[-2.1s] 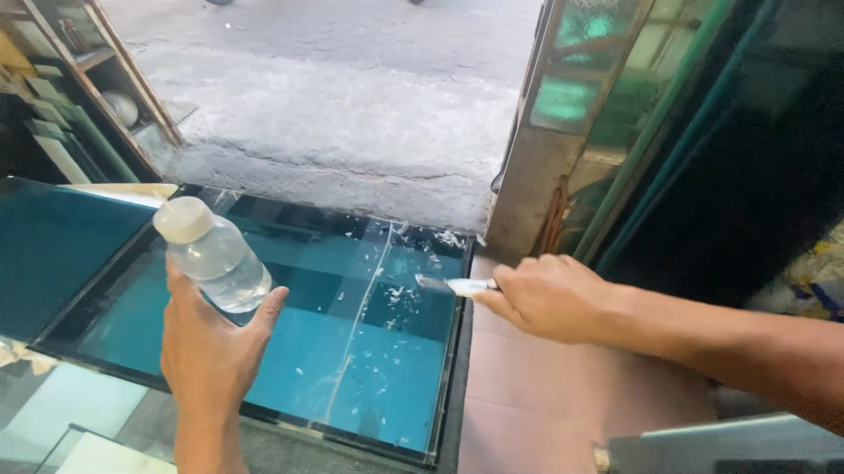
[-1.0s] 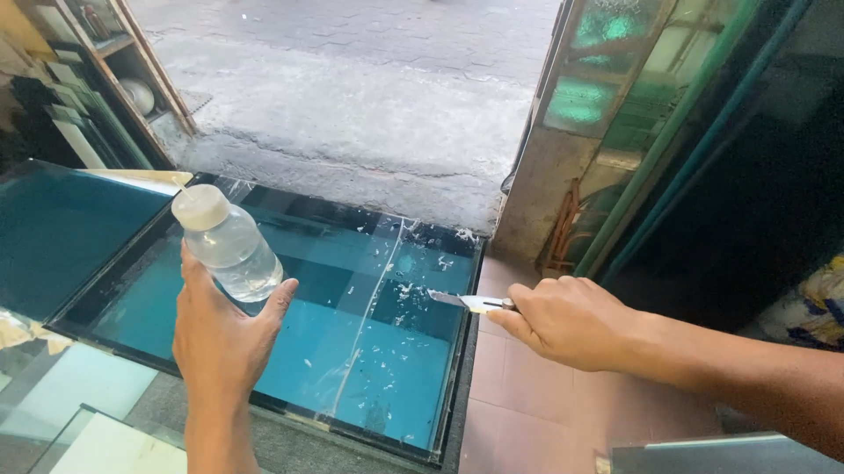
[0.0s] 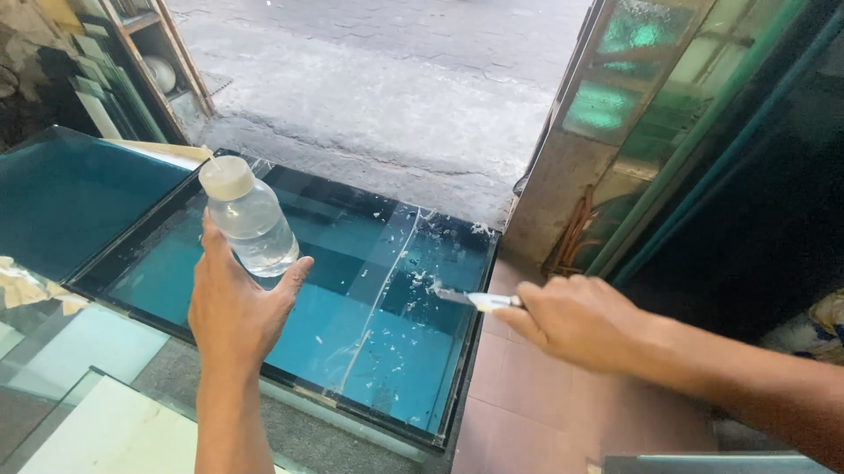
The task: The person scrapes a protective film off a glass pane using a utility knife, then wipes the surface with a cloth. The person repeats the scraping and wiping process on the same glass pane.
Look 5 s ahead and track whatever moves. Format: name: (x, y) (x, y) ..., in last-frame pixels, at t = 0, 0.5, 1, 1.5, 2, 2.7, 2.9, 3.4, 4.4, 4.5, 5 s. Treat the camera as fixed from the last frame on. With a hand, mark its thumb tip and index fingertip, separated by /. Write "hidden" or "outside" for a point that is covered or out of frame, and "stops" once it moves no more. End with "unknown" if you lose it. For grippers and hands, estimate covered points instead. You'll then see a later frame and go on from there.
white utility knife: (485, 302) (480, 296) (471, 286) (467, 261) (469, 238) (465, 240) (486, 224) (477, 269) (498, 284) (511, 300) (564, 395)
left hand: (307, 260)/(207, 207) (307, 261)/(206, 207) (307, 258)/(206, 210) (307, 259)/(209, 211) (303, 257)/(203, 209) (304, 258)/(204, 212) (304, 257)/(204, 210) (310, 257)/(208, 208) (304, 259)/(205, 212) (303, 262)/(201, 215) (298, 250)/(185, 210)
right hand: (499, 316)/(534, 325) (497, 310)/(534, 324) (485, 290)/(513, 317) (475, 280)/(514, 291) (474, 248)/(514, 263) (471, 253)/(510, 269) (492, 231)/(525, 251) (486, 276)/(518, 295) (513, 295)/(533, 309) (532, 311)/(534, 318) (570, 413)/(565, 431)

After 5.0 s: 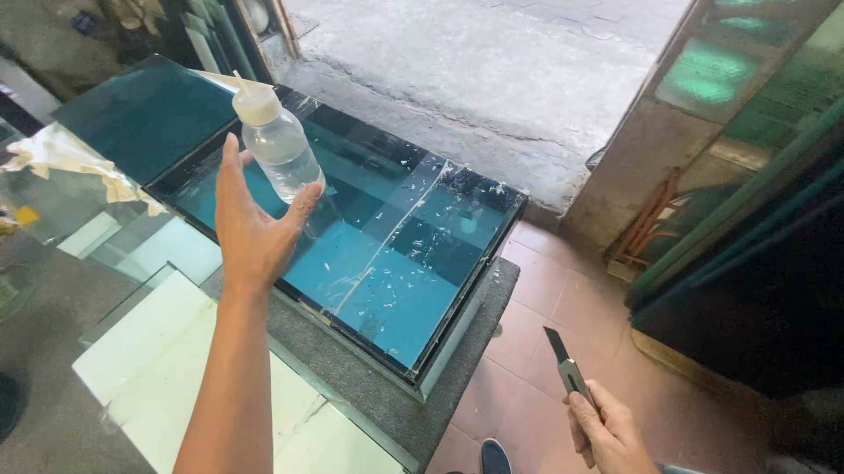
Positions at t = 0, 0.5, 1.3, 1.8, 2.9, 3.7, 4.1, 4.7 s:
white utility knife: (572, 377) (583, 288) (484, 304) (468, 315) (467, 301) (464, 334) (454, 312) (446, 313)
left hand: (316, 183)/(227, 134) (342, 453)/(258, 453) (325, 444)/(260, 412) (326, 439)/(263, 410) (264, 229)/(227, 179) (259, 255)/(281, 226) (271, 251)/(285, 219) (268, 252)/(285, 221)
right hand: (574, 394)/(564, 410) (593, 306)/(578, 276) (493, 326)/(470, 282) (480, 338)/(459, 291) (478, 320)/(453, 274) (497, 374)/(485, 353) (481, 338)/(481, 341) (477, 348)/(480, 342)

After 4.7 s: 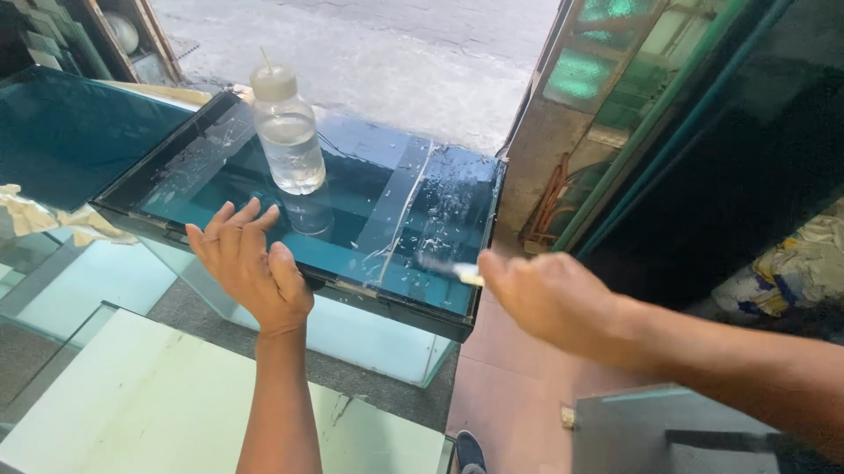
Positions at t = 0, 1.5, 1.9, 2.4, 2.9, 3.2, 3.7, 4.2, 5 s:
white utility knife: (466, 273) (472, 264) (484, 238) (491, 239) (581, 324) (545, 282) (490, 223) (480, 227) (473, 277)
left hand: (277, 244)/(281, 214) (279, 247)/(283, 217) (279, 244)/(282, 214) (277, 242)/(283, 217) (406, 353)/(362, 315) (465, 346)/(390, 309) (478, 331)/(426, 301) (464, 334)/(423, 302) (465, 337)/(427, 304)
right hand: (503, 294)/(501, 290) (514, 283)/(501, 277) (520, 258)/(513, 251) (519, 249)/(520, 246) (590, 341)/(566, 336) (562, 303)/(539, 273) (522, 244)/(496, 226) (510, 247)/(487, 230) (509, 300)/(484, 285)

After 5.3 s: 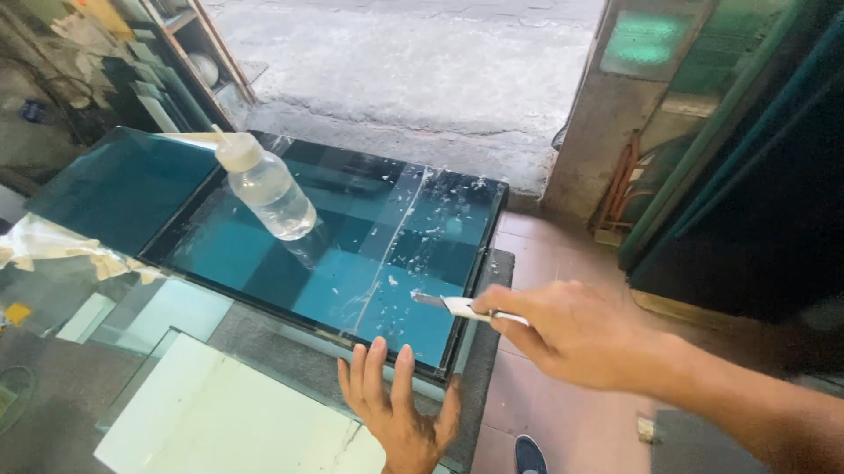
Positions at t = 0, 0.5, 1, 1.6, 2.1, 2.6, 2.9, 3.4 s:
white utility knife: (466, 308) (469, 281) (492, 226) (472, 235) (471, 245) (477, 234) (513, 206) (489, 214)
right hand: (496, 326)/(481, 318) (499, 301)/(486, 294) (517, 249)/(501, 241) (500, 252)/(487, 244) (501, 260)/(488, 254) (507, 252)/(495, 247) (532, 238)/(516, 233) (515, 230)/(501, 223)

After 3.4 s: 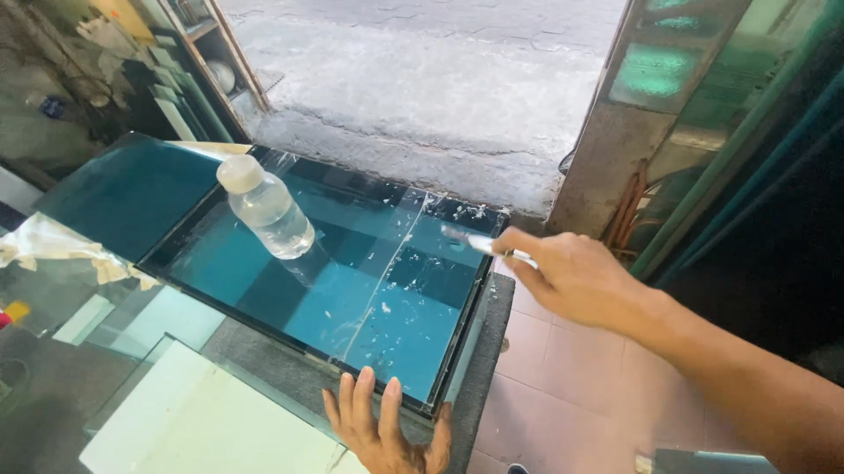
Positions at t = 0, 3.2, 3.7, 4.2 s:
white utility knife: (485, 245) outside hidden hidden
right hand: (511, 263)/(497, 254) outside outside outside/(418, 471)

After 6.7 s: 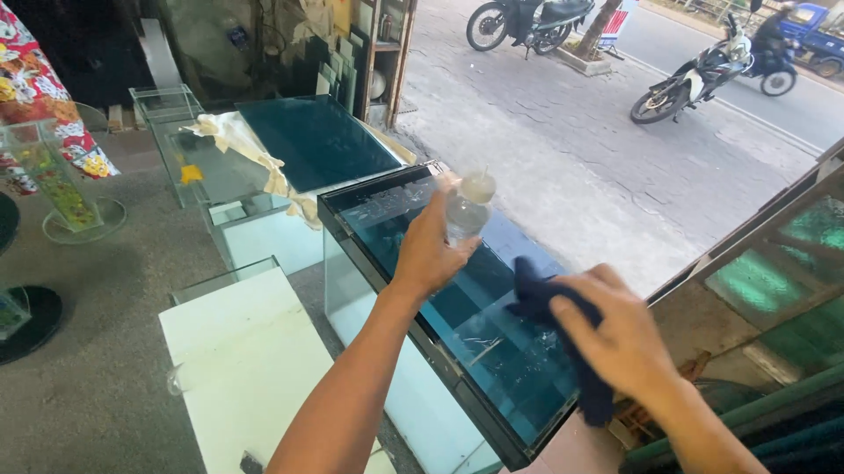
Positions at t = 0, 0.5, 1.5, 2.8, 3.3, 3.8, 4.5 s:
clear plastic squeeze bottle: (467, 213) (258, 302) (256, 357) stops
white utility knife: (252, 465) (252, 465) (252, 465) (252, 465) outside outside (568, 431)
dark navy cloth: (561, 323) (510, 302) (533, 386) outside hidden hidden hidden
left hand: (481, 241)/(461, 185) (288, 318)/(240, 280) (412, 434)/(345, 355) outside unknown
right hand: (556, 305)/(548, 282) (498, 288)/(485, 261) (537, 357)/(523, 339) outside outside outside/(565, 446) (579, 473)/(556, 426)

